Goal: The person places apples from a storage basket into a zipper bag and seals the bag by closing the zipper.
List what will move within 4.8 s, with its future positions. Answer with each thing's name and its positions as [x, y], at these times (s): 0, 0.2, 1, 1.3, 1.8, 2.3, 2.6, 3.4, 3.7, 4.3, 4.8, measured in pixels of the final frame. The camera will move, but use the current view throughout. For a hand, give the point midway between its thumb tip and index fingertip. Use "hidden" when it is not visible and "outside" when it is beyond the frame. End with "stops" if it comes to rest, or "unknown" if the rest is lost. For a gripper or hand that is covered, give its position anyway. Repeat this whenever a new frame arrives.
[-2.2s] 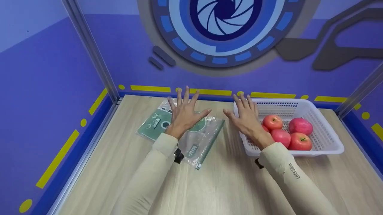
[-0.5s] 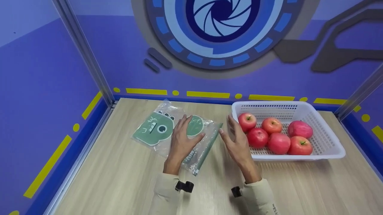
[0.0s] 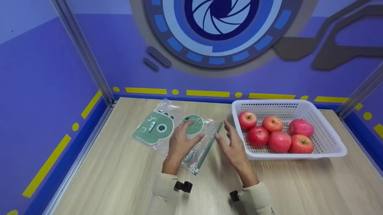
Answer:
clear zipper bag with green dinosaur print: [177, 135] [177, 135] [177, 134] [178, 134] [178, 131] [182, 129] [185, 131] [191, 129] [192, 128] [187, 133] [188, 134]
left hand: [200, 131] [203, 134] [206, 151] [204, 149] [202, 139] [208, 138] [208, 139] [195, 133] [189, 131] [178, 124] [171, 123]
right hand: [222, 130] [222, 132] [219, 137] unknown

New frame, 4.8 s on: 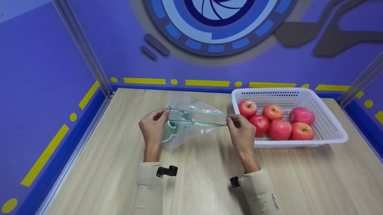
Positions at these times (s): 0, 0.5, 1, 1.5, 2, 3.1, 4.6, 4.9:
deep red apple: [259, 125] [259, 125] [259, 125] [259, 125] [259, 125] [257, 125] [254, 122] [253, 116]
left hand: [170, 112] [179, 115] [191, 118] stops
right hand: [230, 120] [230, 120] [227, 118] [235, 113] [256, 112] [257, 121] [255, 120] [256, 115]

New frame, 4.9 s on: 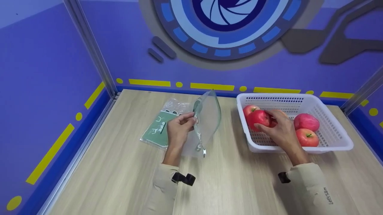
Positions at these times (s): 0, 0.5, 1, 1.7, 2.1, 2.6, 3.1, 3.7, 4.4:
clear zipper bag with green dinosaur print: [189, 125] [189, 126] [189, 126] [188, 126] [187, 127] [189, 127] [193, 123] [197, 114] [193, 104]
deep red apple: [259, 121] [254, 115] [238, 115] [217, 118] [215, 121] [210, 127] [187, 136] [193, 127] [177, 131]
left hand: [197, 118] [198, 119] [198, 118] [198, 116] [199, 116] [199, 115] [191, 111] [179, 104] [175, 86]
right hand: [261, 120] [259, 115] [243, 115] [221, 118] [219, 121] [215, 123] [220, 114] [220, 94] [223, 85]

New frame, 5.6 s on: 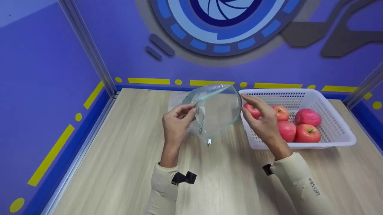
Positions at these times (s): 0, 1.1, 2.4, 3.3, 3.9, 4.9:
right hand: [244, 105] [262, 106] [254, 111] [255, 115] [254, 115] [259, 107]

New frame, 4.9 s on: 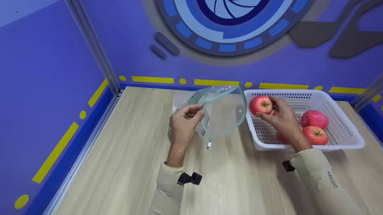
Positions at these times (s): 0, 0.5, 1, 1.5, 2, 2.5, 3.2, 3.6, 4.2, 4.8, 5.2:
red-yellow apple with stem: [261, 106] [259, 101] [259, 98] [251, 101] [239, 107] [237, 108] [228, 112] [205, 128] [205, 127] [193, 123] [197, 120]
left hand: [204, 111] [204, 112] [204, 110] [205, 111] [206, 111] [206, 111] [207, 111] [205, 110] [198, 106] [188, 103] [192, 104]
right hand: [264, 107] [264, 104] [265, 101] [257, 105] [245, 109] [242, 109] [236, 111] [236, 112] [239, 128] [246, 107] [248, 107]

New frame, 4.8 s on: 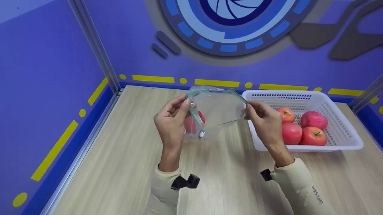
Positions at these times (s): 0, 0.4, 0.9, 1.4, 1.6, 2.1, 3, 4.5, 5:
pinkish-red apple: [291, 134] [291, 134] [291, 134] [291, 134] [291, 134] [291, 134] [291, 134] [297, 133] [299, 132]
left hand: [190, 102] [193, 103] [202, 108] [205, 109] stops
right hand: [247, 107] [249, 107] [250, 109] [261, 108] [267, 109] [281, 113] [292, 123] [285, 130] [287, 127]

